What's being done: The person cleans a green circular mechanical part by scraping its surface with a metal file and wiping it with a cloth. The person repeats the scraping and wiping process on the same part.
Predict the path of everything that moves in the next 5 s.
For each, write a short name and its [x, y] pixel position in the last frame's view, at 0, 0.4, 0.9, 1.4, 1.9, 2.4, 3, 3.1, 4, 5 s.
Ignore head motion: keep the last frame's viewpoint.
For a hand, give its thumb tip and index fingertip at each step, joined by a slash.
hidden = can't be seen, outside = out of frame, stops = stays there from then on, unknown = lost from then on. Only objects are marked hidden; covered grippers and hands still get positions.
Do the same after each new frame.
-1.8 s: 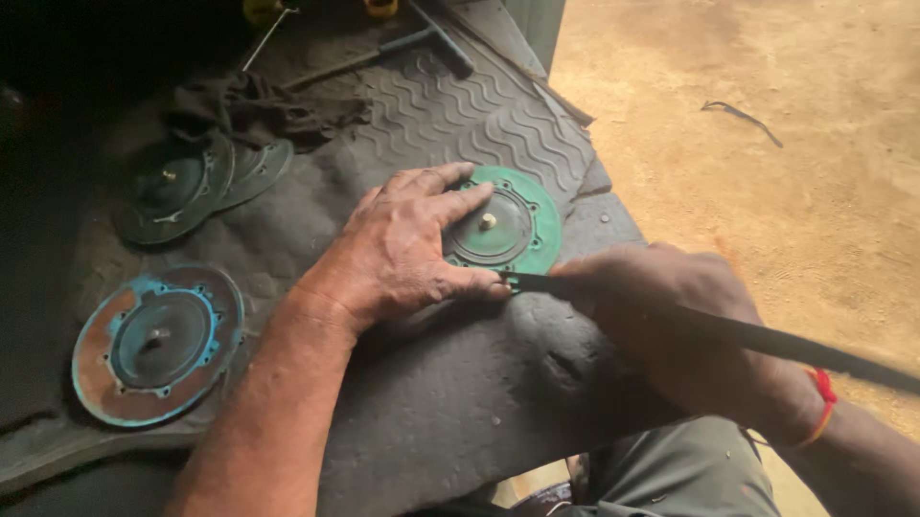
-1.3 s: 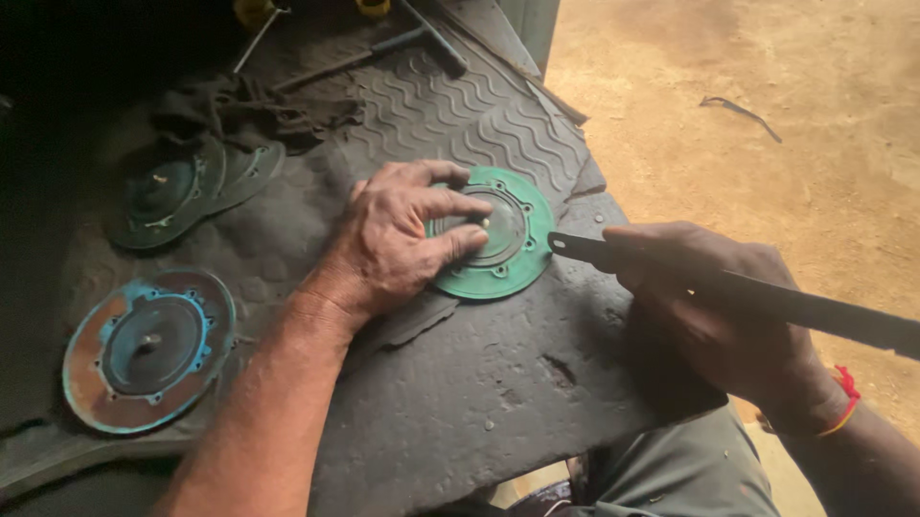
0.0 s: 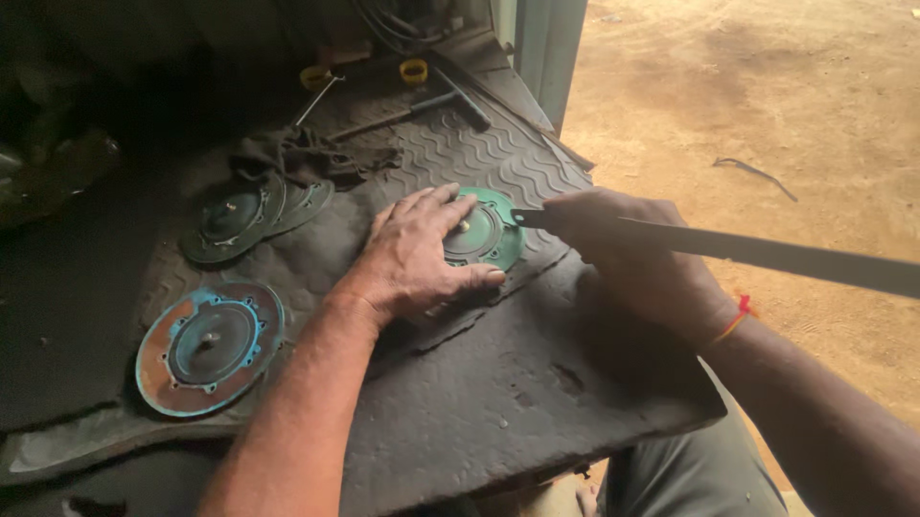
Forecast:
long flat metal blade: [719, 246] [706, 293] [705, 274] [688, 264] [710, 279] [700, 270] [692, 275] [690, 271] [686, 275] [692, 265]
left hand: [493, 282]/[469, 196] [490, 291]/[470, 196] [489, 294]/[467, 197] [490, 296]/[468, 197] [472, 251]/[470, 211] [464, 233]/[462, 216] [471, 233]/[463, 223] [471, 233]/[464, 224] [472, 232]/[465, 224] [471, 226]/[459, 219]
right hand: [572, 234]/[551, 214] [562, 269]/[539, 247] [559, 260]/[533, 239] [549, 264]/[526, 245] [558, 266]/[538, 247] [567, 257]/[539, 247] [552, 263]/[529, 245] [555, 264]/[538, 249] [557, 267]/[533, 258] [577, 245]/[548, 234]

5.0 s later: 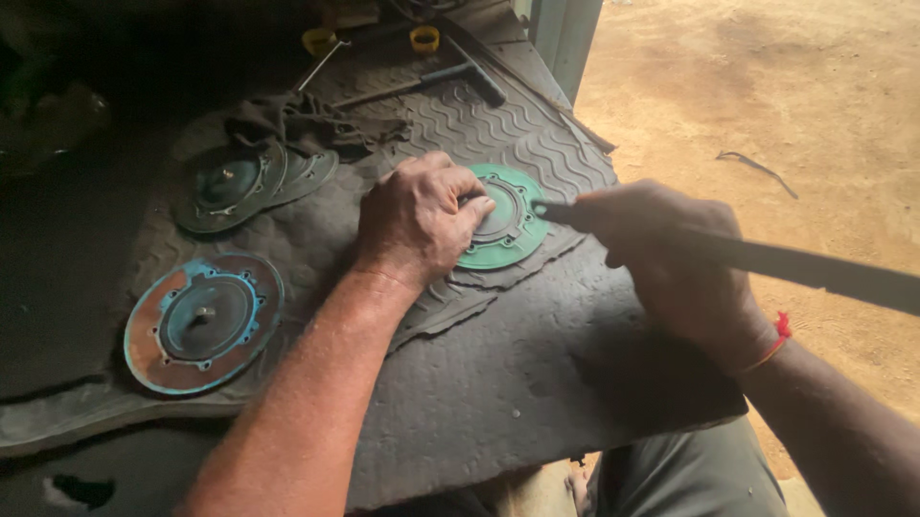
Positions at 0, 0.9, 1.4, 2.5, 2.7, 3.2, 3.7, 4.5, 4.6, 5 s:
green circular plate: [492, 214] [493, 213] [495, 213] [493, 168] [494, 220] stops
long flat metal blade: [733, 253] [722, 268] [723, 265] [749, 247] [746, 258] [734, 270] [722, 271] [709, 268] [715, 276] [730, 255]
left hand: [493, 204]/[480, 196] [490, 208]/[482, 196] [491, 207]/[483, 196] [480, 172]/[469, 169] [492, 209]/[478, 201] [490, 215]/[482, 194] [489, 214]/[482, 197] [490, 212]/[484, 197] [492, 211]/[485, 198] [496, 210]/[482, 205]
right hand: [608, 228]/[579, 214] [590, 252]/[559, 236] [590, 247]/[561, 229] [651, 191]/[622, 182] [629, 202]/[602, 191] [589, 247]/[565, 231] [583, 255]/[554, 235] [583, 262]/[547, 240] [585, 263]/[551, 243] [594, 229]/[571, 210]

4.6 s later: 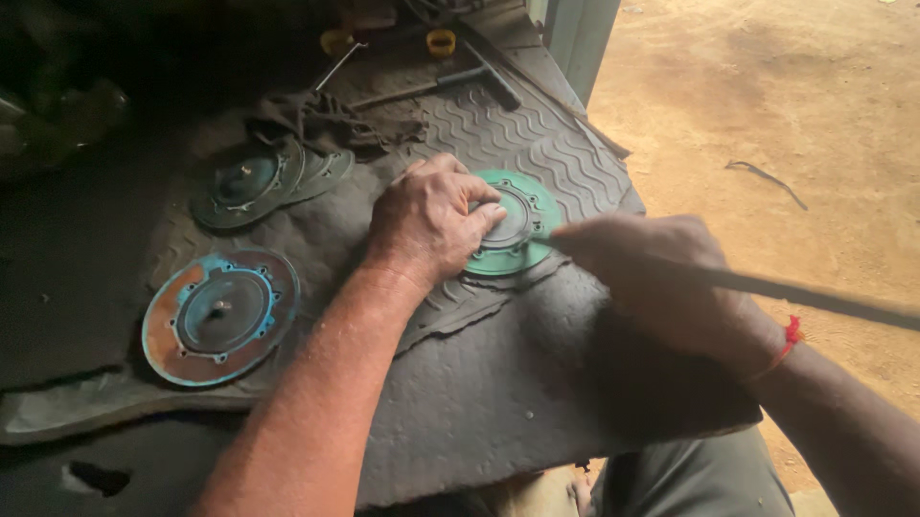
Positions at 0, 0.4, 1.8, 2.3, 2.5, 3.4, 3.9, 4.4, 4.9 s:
long flat metal blade: [726, 280] [742, 259] [751, 268] [744, 257] [754, 269] [739, 274] [746, 252] [749, 253] [734, 272]
right hand: [595, 266]/[561, 245] [605, 232]/[581, 213] [593, 242]/[571, 227] [610, 220]/[598, 208] [606, 227]/[585, 211] [595, 259]/[563, 234] [612, 229]/[588, 212] [595, 245]/[573, 226] [594, 250]/[568, 236]

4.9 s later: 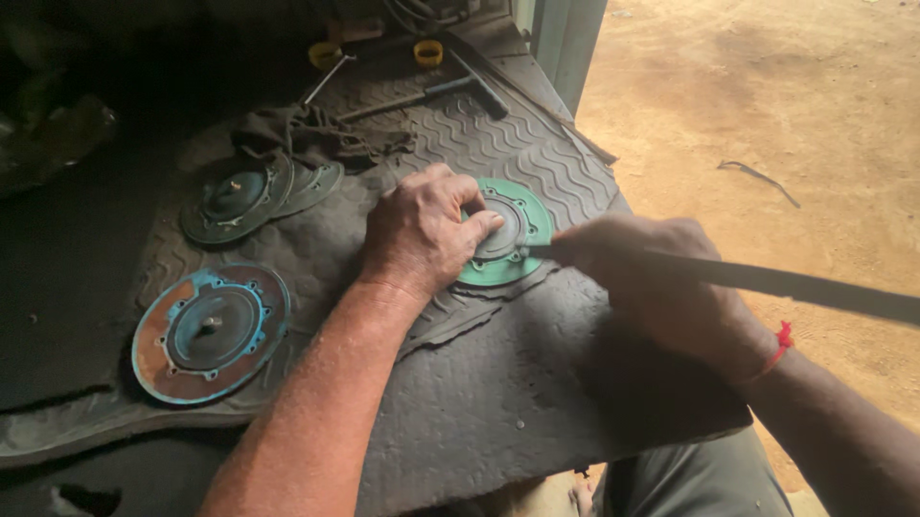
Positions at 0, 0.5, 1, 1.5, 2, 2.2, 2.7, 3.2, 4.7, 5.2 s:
long flat metal blade: [724, 274] [736, 251] [730, 271] [730, 264] [740, 237] [742, 234] [739, 266] [726, 279] [742, 278] [732, 288]
right hand: [585, 255]/[559, 241] [601, 242]/[568, 231] [586, 257]/[559, 237] [582, 246]/[558, 221] [597, 225]/[584, 206] [585, 227]/[583, 206] [573, 249]/[580, 234] [561, 262]/[572, 250] [596, 230]/[580, 200] [573, 259]/[555, 244]

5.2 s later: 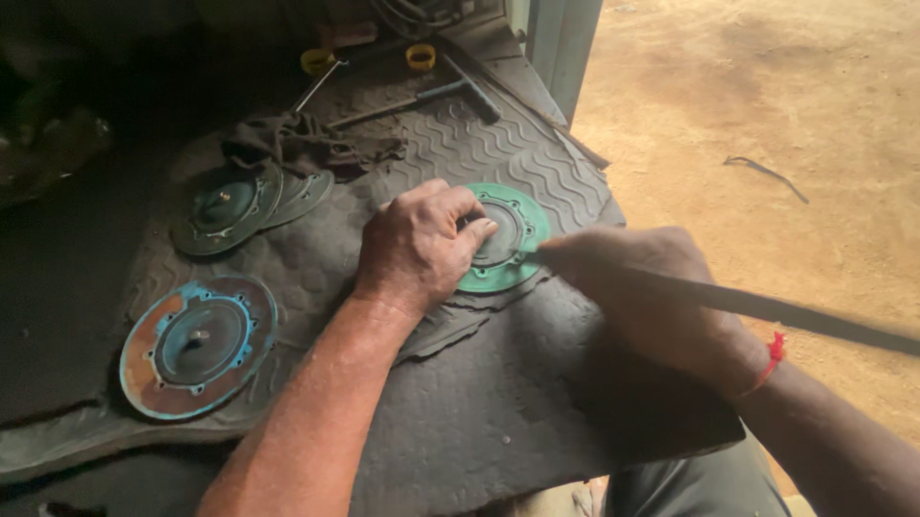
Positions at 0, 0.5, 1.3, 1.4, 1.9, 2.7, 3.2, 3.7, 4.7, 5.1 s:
long flat metal blade: [723, 299] [735, 278] [729, 301] [728, 312] [723, 256] [729, 284] [750, 278] [751, 286] [726, 279] [718, 276]
right hand: [563, 269]/[545, 253] [600, 232]/[588, 211] [561, 272]/[542, 248] [559, 280]/[538, 255] [562, 239]/[549, 215] [549, 261]/[546, 243] [550, 279]/[538, 267] [581, 248]/[565, 226] [563, 258]/[555, 234] [557, 266]/[542, 251]

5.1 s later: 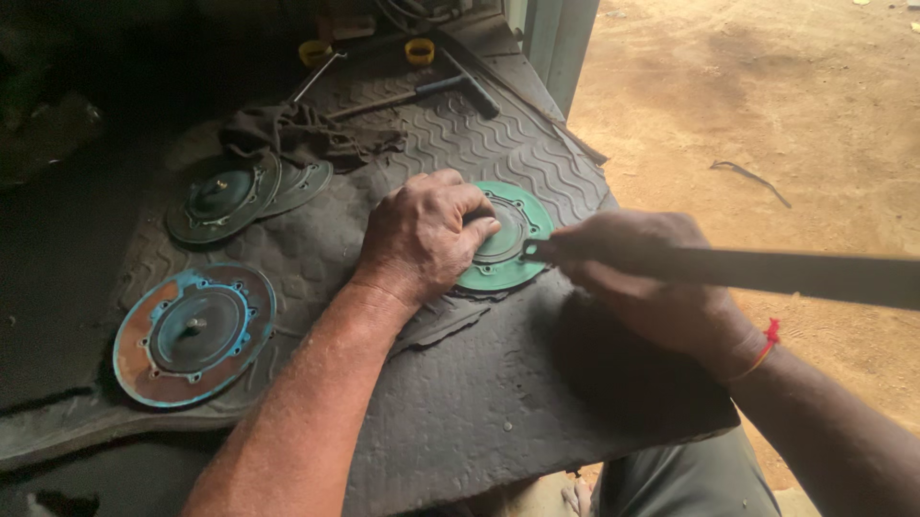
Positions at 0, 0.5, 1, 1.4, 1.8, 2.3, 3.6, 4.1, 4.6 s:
long flat metal blade: [724, 267] [718, 295] [712, 312] [712, 267] [717, 276] [733, 283] [738, 189] [732, 182] [731, 198]
right hand: [563, 258]/[549, 243] [560, 265]/[548, 244] [559, 270]/[541, 249] [573, 258]/[549, 239] [579, 253]/[552, 242] [565, 259]/[549, 246] [611, 220]/[591, 209] [612, 219]/[595, 208] [597, 224]/[573, 220]

